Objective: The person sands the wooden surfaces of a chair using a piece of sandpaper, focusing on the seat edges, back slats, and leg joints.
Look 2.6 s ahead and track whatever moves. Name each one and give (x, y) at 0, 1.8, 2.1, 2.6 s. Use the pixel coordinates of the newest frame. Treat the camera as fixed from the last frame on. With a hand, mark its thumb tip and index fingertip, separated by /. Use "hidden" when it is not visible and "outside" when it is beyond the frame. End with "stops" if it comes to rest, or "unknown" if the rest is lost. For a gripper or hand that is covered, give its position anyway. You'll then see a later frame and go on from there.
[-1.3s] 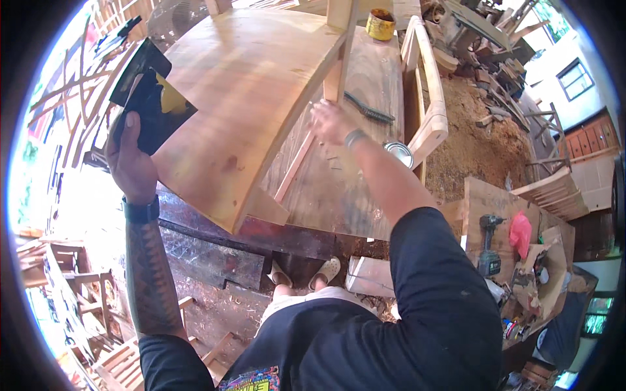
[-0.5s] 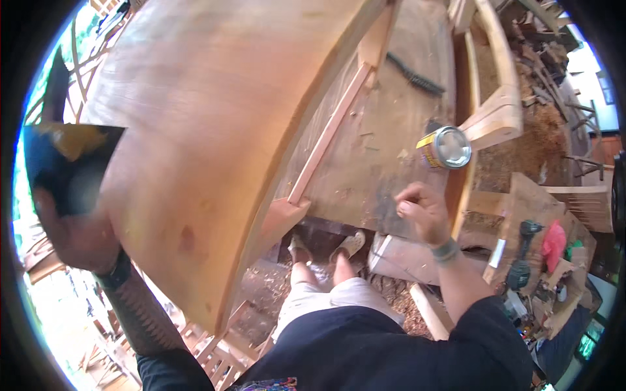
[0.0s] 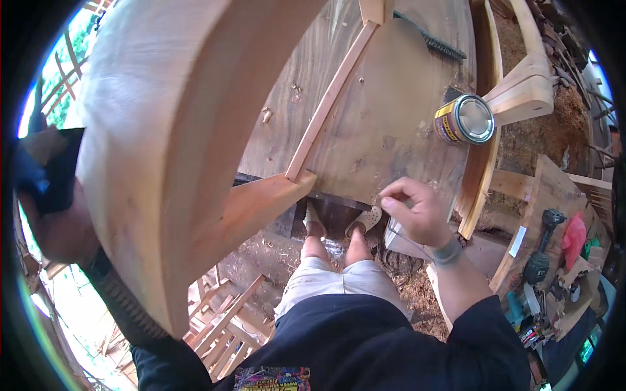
right hand: (388, 202)/(386, 197) (411, 36)/(402, 22) (380, 33)/(375, 23) (371, 46)/(376, 30)

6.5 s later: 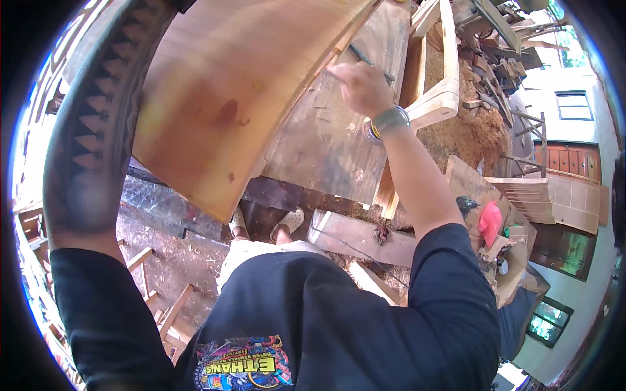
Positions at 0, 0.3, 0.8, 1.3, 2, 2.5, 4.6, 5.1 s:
dark metal scraper blade: (331, 72) hidden hidden hidden (313, 100) hidden hidden (278, 125)
right hand: (343, 79)/(328, 67) (309, 93)/(305, 90) (313, 90)/(307, 82) (281, 132)/(281, 121) (311, 99)/(308, 85) (297, 97)/(292, 93) (278, 157)/(270, 153) (278, 152)/(268, 145)

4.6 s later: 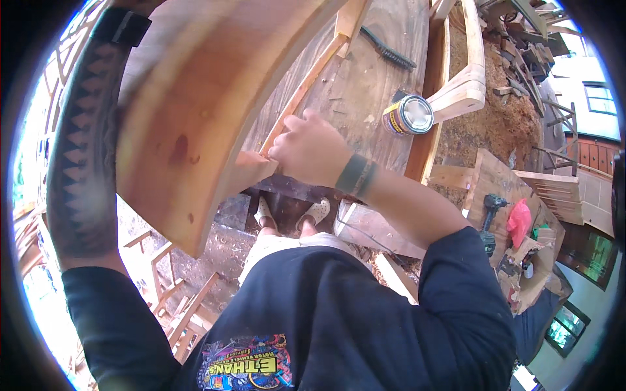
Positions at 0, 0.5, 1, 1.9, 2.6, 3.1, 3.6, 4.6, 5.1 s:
dark scraper plate with yellow putty: hidden hidden hidden hidden hidden outside (347, 46) (314, 226) (319, 223)
dark metal scraper blade: hidden (287, 125) (292, 128) hidden hidden (380, 182) (469, 199) (350, 218) (370, 247)
right hand: (287, 158)/(280, 153) (287, 153)/(277, 146) (287, 159)/(280, 152) (287, 11)/(286, 7) (276, 15)/(274, 13) (385, 178)/(376, 163) (474, 224)/(481, 190) (366, 229)/(359, 210) (401, 233)/(374, 226)

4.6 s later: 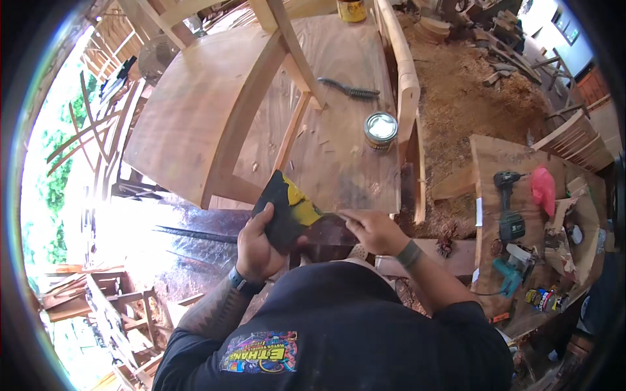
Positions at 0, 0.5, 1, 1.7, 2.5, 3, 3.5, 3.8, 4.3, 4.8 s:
dark scraper plate with yellow putty: (287, 211) (292, 211) (284, 213) (183, 255) (128, 181) (129, 173) (130, 176) (137, 182) (140, 190) (149, 177)
dark metal scraper blade: (335, 217) (331, 219) (308, 217) (184, 251) (141, 200) (185, 88) (189, 89) (186, 88) (180, 91) (187, 87)
left hand: (267, 202)/(289, 194) (288, 215)/(285, 190) (283, 236)/(270, 208) (180, 259)/(186, 241) (130, 185)/(127, 174) (131, 176)/(126, 167) (133, 178)/(125, 167) (140, 184)/(130, 172) (142, 193)/(138, 185) (163, 178)/(139, 173)
right hand: (350, 222)/(341, 210) (354, 202)/(329, 201) (312, 201)/(289, 192) (202, 261)/(175, 251) (133, 208)/(141, 186) (178, 86)/(187, 70) (189, 86)/(187, 75) (186, 86)/(183, 74) (180, 88)/(178, 79) (186, 84)/(188, 74)

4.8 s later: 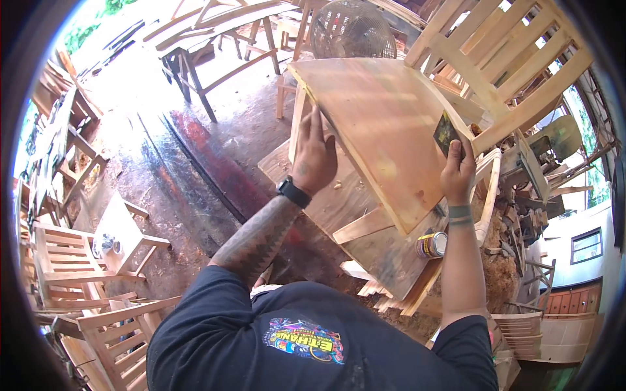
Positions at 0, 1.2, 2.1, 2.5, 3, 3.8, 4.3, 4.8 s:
dark scraper plate with yellow putty: (319, 119) (310, 122) (387, 225) (400, 252) (371, 206) (394, 247) (350, 253) (270, 223)
dark metal scraper blade: (446, 135) (447, 135) (442, 134) (441, 133) (440, 134) (444, 136) (417, 124) (279, 61)
left hand: (328, 136)/(315, 104) (314, 124)/(319, 106) (383, 237)/(389, 212) (396, 261)/(404, 238) (366, 216)/(375, 191) (388, 254)/(402, 228) (350, 261)/(358, 241) (268, 220)/(276, 210)
right hand: (455, 139)/(453, 128) (455, 140)/(452, 130) (447, 137)/(444, 128) (446, 137)/(444, 127) (446, 140)/(443, 129) (449, 138)/(445, 129) (419, 130)/(409, 116) (293, 57)/(288, 56)

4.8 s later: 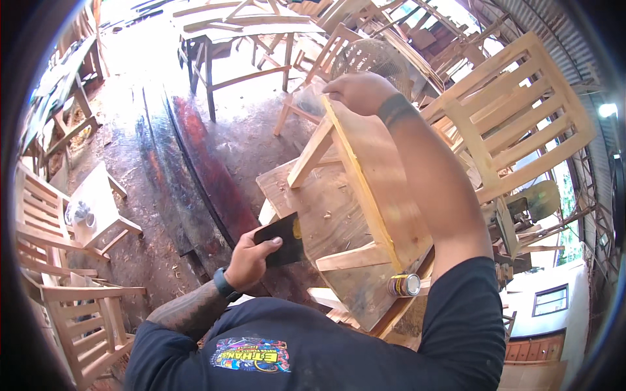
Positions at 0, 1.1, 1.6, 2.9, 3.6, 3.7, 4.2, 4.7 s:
wooden chair with slatted back: (386, 176) (386, 176) (386, 176) (386, 176) (404, 176) (406, 175) (393, 174) (399, 190)
dark scraper plate with yellow putty: (280, 240) (327, 242) (308, 194) (314, 247) (314, 202) (324, 213) (369, 265) (367, 282)
dark metal scraper blade: (321, 90) (378, 262) (359, 241) (317, 282) (482, 269) (503, 247) (512, 180) (521, 207)
left hand: (279, 237)/(287, 229) (323, 231)/(338, 236) (299, 182)/(318, 183) (313, 238)/(322, 239) (309, 190)/(328, 182) (319, 204)/(336, 187) (366, 262)/(374, 233) (374, 285)/(364, 229)
right hand: (336, 91)/(329, 88) (360, 282)/(360, 257) (368, 259)/(369, 235) (327, 297)/(326, 280) (481, 273)/(469, 268) (501, 248)/(491, 241) (507, 176)/(498, 168) (513, 204)/(504, 195)

